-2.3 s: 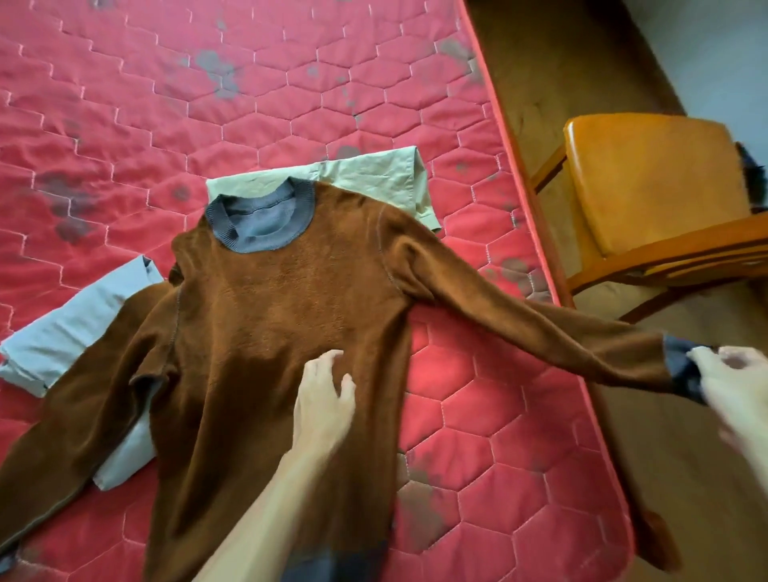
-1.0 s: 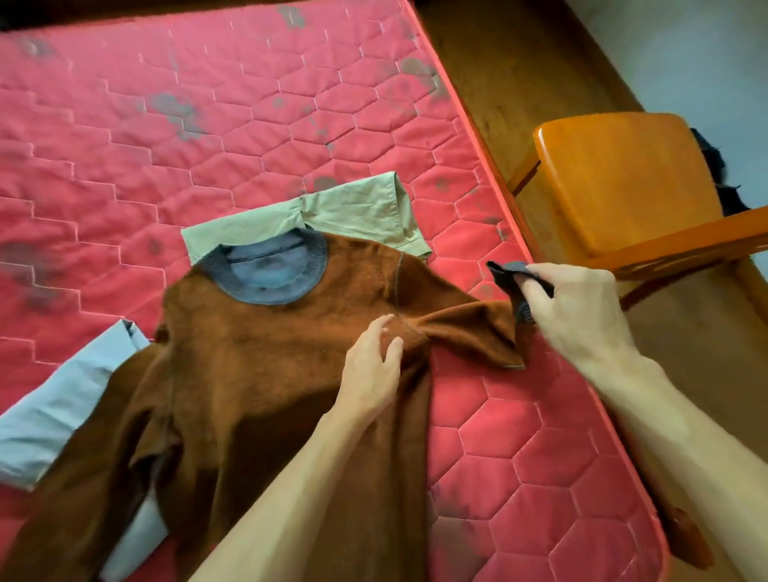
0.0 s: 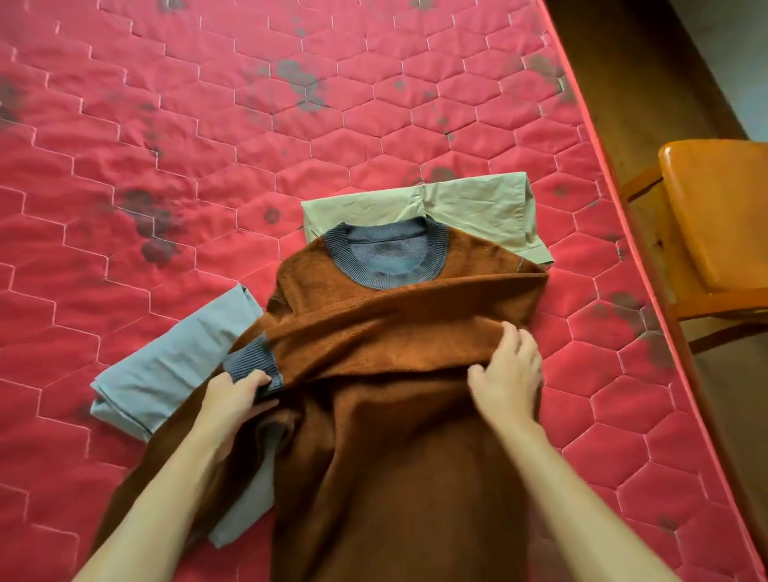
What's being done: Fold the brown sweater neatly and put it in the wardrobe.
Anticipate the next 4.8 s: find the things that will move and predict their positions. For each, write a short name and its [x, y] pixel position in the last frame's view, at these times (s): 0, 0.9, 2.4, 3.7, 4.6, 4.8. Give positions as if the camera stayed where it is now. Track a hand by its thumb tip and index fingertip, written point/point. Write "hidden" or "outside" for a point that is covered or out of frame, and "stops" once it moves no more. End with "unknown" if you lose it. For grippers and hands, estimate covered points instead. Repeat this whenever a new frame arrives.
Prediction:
brown sweater: [402, 402] [415, 419] [184, 517] [423, 425] [428, 474] [440, 495]
left hand: [265, 380]/[266, 370] [192, 437]/[197, 461] outside [351, 433]/[294, 402] outside outside
right hand: [482, 371]/[506, 331] [458, 400]/[452, 370] outside [535, 400]/[558, 398] outside outside

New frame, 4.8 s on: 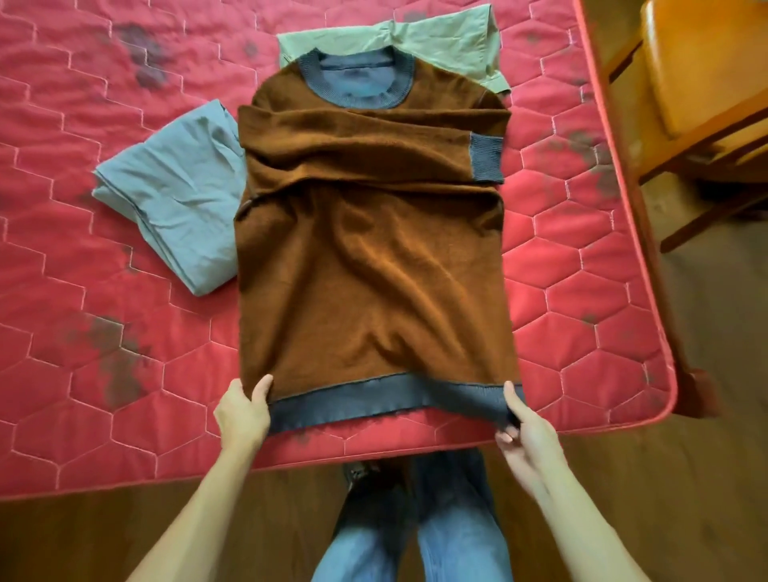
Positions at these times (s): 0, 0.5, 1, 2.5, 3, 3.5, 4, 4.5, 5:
brown sweater: [372, 246] [378, 275] [375, 173] [417, 196] [446, 274] [443, 272] [375, 265] [371, 275] [290, 172]
left hand: [266, 376]/[253, 394] [241, 407]/[225, 424] [197, 148]/[213, 152] [305, 172]/[267, 191] [380, 262]/[359, 238] [429, 207]/[447, 213] [282, 241]/[296, 264] [338, 256]/[294, 272] [230, 163]/[233, 170]
right hand: [498, 387]/[496, 394] [571, 436]/[559, 460] [583, 148]/[570, 157] [511, 200]/[524, 213] [543, 277]/[543, 287] [487, 258]/[484, 258] [312, 295]/[319, 277] [382, 260]/[421, 269] [333, 176]/[333, 151]

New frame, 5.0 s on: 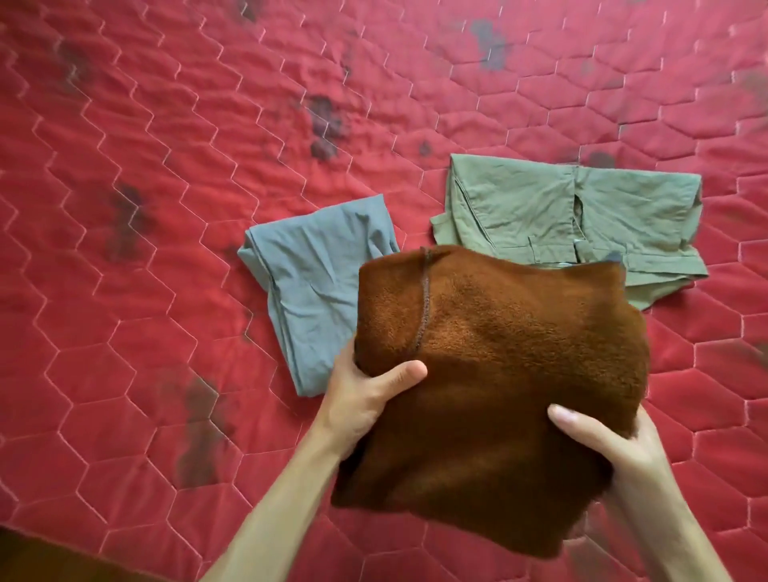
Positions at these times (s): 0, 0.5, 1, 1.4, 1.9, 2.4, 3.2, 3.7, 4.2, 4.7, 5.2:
brown sweater: [492, 390] [340, 281] [323, 289] [81, 301] hidden hidden hidden hidden hidden hidden hidden
folded light blue garment: [314, 288] [314, 288] [277, 384] hidden hidden hidden hidden hidden hidden hidden hidden
left hand: [435, 370]/[413, 337] [312, 290]/[276, 303] [279, 282]/[279, 300] outside unknown
right hand: [552, 428]/[546, 375] [354, 276]/[387, 277] [346, 286]/[354, 294] outside/[180, 300] unknown

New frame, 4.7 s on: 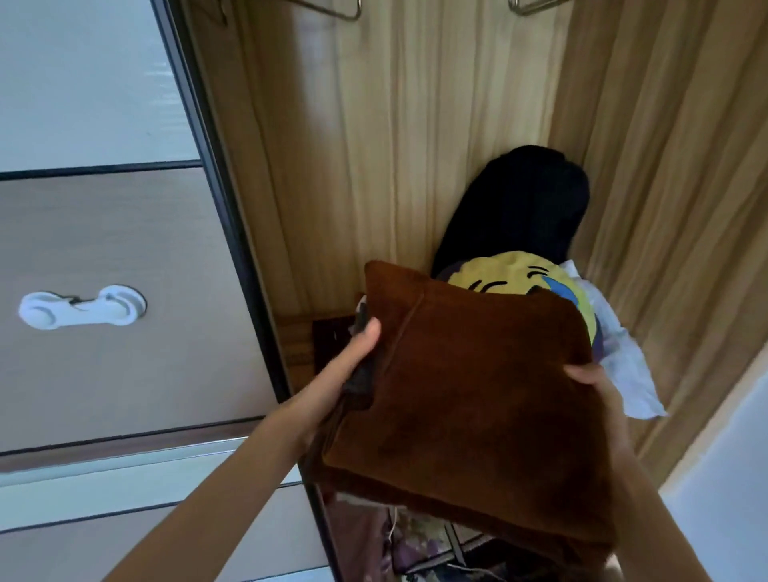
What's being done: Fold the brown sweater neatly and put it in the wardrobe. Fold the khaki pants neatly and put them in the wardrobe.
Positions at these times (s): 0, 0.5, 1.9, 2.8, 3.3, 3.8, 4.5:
brown sweater: [474, 408] [369, 343] [322, 351] [316, 361] [316, 361] hidden hidden
left hand: [384, 304]/[413, 349] [317, 330]/[328, 335] [337, 357]/[316, 341] [250, 428]/[245, 419] outside unknown
right hand: [556, 369]/[540, 358] [418, 314]/[400, 301] [332, 344]/[354, 326] [261, 387]/[261, 376] outside unknown

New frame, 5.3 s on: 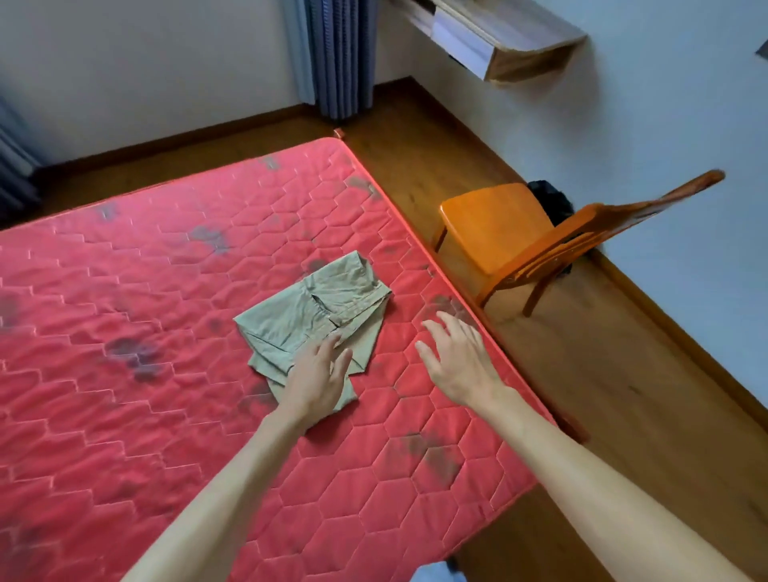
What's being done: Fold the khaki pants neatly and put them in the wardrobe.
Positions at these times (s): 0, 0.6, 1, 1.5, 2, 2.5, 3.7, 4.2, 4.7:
khaki pants: [314, 322] [314, 322] [314, 322] [332, 318] [450, 357] [651, 399] [644, 315] [651, 300] [554, 199]
left hand: [348, 352]/[339, 337] [329, 380]/[330, 388] [311, 366]/[305, 360] [339, 331]/[356, 333] [445, 271]/[514, 216] [654, 288]/[633, 273] [426, 387]/[426, 234] [451, 328]/[474, 284] unknown
right hand: [420, 344]/[427, 323] [352, 386]/[353, 381] [341, 351]/[342, 347] [359, 326]/[356, 322] [480, 287]/[483, 295] [758, 285]/outside outside outside unknown

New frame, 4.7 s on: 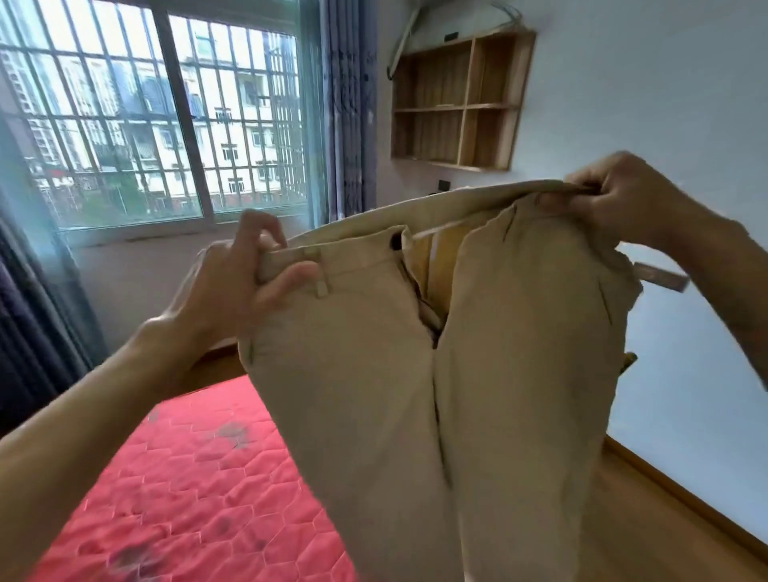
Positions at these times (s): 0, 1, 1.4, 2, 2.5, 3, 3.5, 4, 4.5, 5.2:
khaki pants: [444, 384] [330, 332] [331, 311] [324, 308] [291, 307] [232, 312] [212, 308] [224, 302] [181, 293] [159, 245]
left hand: [312, 266]/[281, 238] [342, 71]/[339, 163] [296, 180]/[304, 173] [254, 183]/[235, 171] [277, 163]/[245, 155] [226, 144]/[180, 130] [146, 108]/[102, 91] [129, 79]/[69, 79] [160, 123]/[92, 101] [64, 70]/[6, 44]
right hand: [539, 201]/[545, 219] [316, 144]/[331, 174] [331, 138]/[317, 115] [331, 184]/[338, 166] [334, 132]/[339, 138] [318, 321]/[309, 353] [306, 306]/[298, 308] [335, 308]/[330, 315] [233, 151]/[261, 138] [198, 78]/[182, 74]

